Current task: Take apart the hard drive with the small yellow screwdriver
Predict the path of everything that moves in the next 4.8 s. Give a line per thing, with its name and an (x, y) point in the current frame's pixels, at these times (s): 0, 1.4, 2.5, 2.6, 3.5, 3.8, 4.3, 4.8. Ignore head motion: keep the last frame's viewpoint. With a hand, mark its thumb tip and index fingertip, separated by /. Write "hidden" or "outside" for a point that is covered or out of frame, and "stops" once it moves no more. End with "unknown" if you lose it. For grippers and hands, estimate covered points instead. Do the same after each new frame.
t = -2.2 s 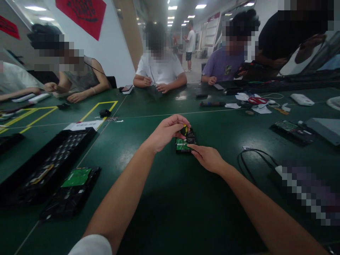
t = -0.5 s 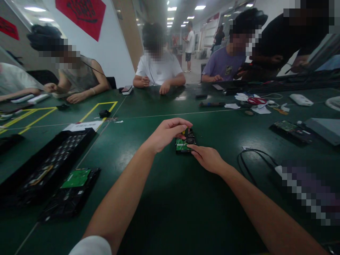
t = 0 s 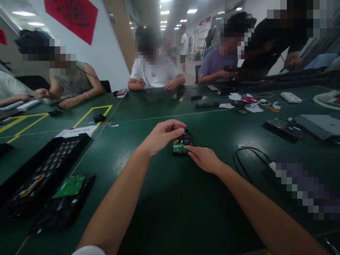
right hand: (190, 152)/(185, 146) (191, 154)/(185, 146) (191, 154)/(186, 145) (191, 153)/(186, 145) (191, 154)/(185, 146) (192, 156)/(186, 146) (192, 158)/(186, 146) (192, 159)/(186, 146)

